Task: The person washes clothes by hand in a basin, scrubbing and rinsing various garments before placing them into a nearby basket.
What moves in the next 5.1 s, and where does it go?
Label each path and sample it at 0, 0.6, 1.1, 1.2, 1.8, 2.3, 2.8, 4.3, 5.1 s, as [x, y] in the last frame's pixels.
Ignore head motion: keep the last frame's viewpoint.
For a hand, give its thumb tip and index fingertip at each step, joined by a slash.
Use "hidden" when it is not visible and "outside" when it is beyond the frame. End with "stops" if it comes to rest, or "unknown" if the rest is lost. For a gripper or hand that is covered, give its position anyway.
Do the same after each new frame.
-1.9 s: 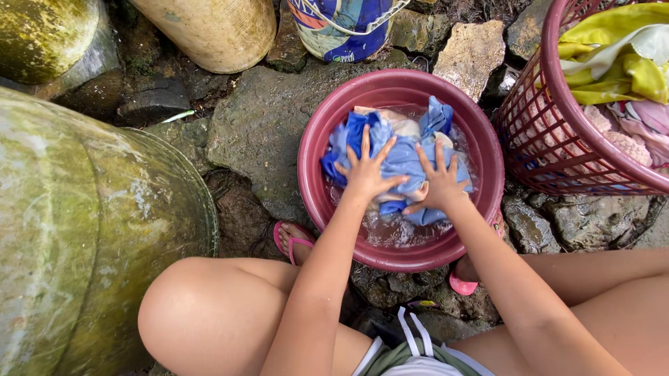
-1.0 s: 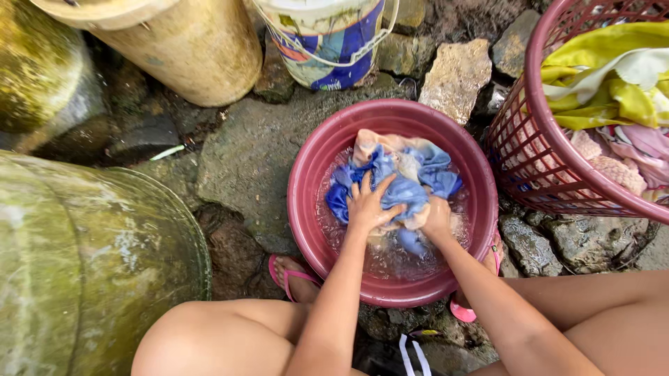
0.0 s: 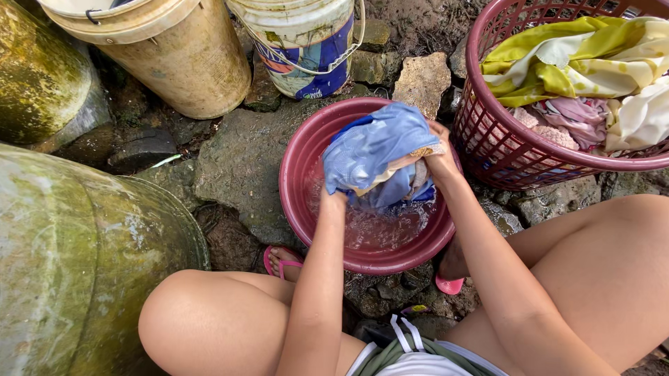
bundle of blue and peach clothes: [380, 157] [373, 173] [402, 166] [404, 161] [401, 167] [510, 84] [517, 83] stops
maroon plastic basin: [371, 188] [371, 188] [371, 188] [371, 188] [371, 188] [371, 188] [371, 188] [373, 122] [312, 131]
left hand: [340, 143]/[341, 143] [333, 161]/[324, 163] [353, 143]/[367, 137] [356, 139]/[362, 134] [367, 145]/[367, 140] [476, 53]/[479, 48] [469, 124]/[458, 107] [359, 173]/[357, 165] [257, 157]/[257, 134]
right hand: [415, 135]/[415, 128] [398, 165]/[389, 160] [391, 183]/[398, 153] [395, 171]/[407, 144] [415, 163]/[415, 146] [544, 60]/[552, 56] [499, 128]/[512, 111] [340, 82]/[335, 46] [379, 120]/[387, 105]

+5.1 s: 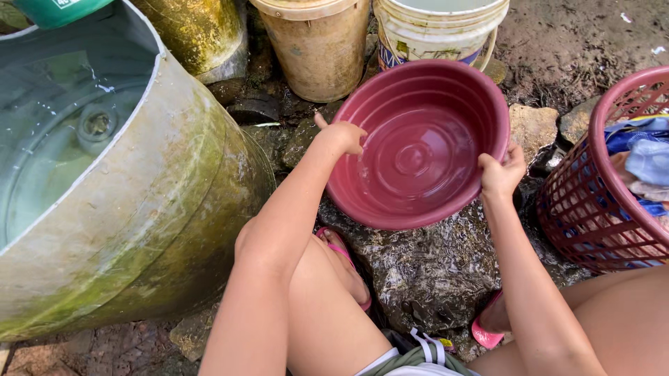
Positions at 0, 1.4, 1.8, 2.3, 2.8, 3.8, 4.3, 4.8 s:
maroon plastic basin: [418, 144] [428, 180] stops
dark gray water dipper: outside outside outside [296, 54] [300, 62] [361, 29] [398, 135] [414, 98]
left hand: [356, 151]/[361, 133] [415, 43]/[412, 37] [316, 2]/outside [310, 67]/[326, 85] [313, 85]/[316, 89] [329, 57]/[324, 77] [363, 127]/[345, 139] [377, 147]/[359, 141]
right hand: [481, 155]/[495, 144] [459, 132]/[484, 107] [373, 29]/[375, 15] [342, 40]/[351, 19] [349, 37]/[361, 7] [410, 83]/[393, 93] [444, 185]/[421, 184] [440, 195]/[429, 201]

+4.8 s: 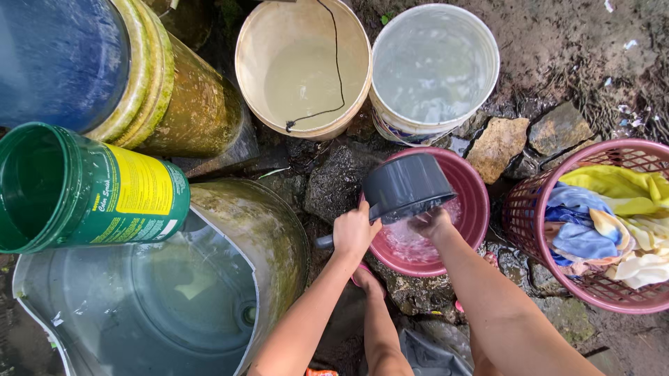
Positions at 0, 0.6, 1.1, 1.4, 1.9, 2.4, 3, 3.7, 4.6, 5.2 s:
dark gray water dipper: [408, 188] [428, 177] [418, 50] [428, 55] [425, 62] [438, 73] [402, 186] [419, 179] [429, 57] [422, 51]
left hand: [378, 219]/[363, 213] [379, 214]/[374, 195] [395, 110]/[387, 95] [394, 100]/[390, 92] [401, 94]/[395, 113] [400, 118]/[395, 133] [375, 213]/[359, 214] [386, 220]/[376, 208] [397, 115]/[383, 98] [396, 91]/[389, 82]
right hand: [430, 204]/[420, 205] [441, 161]/[437, 154] [458, 133]/[454, 95] [460, 141]/[449, 107] [455, 142]/[446, 108] [455, 117]/[464, 104] [425, 211]/[425, 197] [431, 196]/[418, 198] [454, 119]/[466, 83] [441, 124]/[477, 92]

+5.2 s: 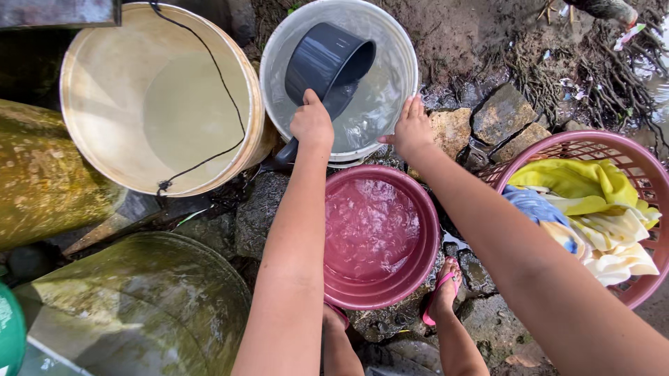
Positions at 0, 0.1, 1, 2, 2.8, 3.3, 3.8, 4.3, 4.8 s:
dark gray water dipper: [329, 68] [334, 69] [308, 106] [320, 224] [306, 141] [322, 78] [354, 112] [348, 191] [365, 199]
left hand: [316, 112]/[305, 102] [323, 112]/[313, 104] [309, 168]/[312, 181] [303, 293]/[284, 283] [332, 212]/[312, 202] [323, 120]/[314, 109] [328, 164]/[321, 164] [319, 237]/[307, 228] [329, 226]/[318, 217]
right hand: [378, 141]/[411, 97] [378, 142]/[412, 95] [389, 134]/[406, 116] [378, 207]/[369, 207] [379, 180]/[372, 169] [396, 177]/[383, 149] [391, 185]/[388, 161] [377, 230]/[363, 217] [361, 221]/[355, 219]

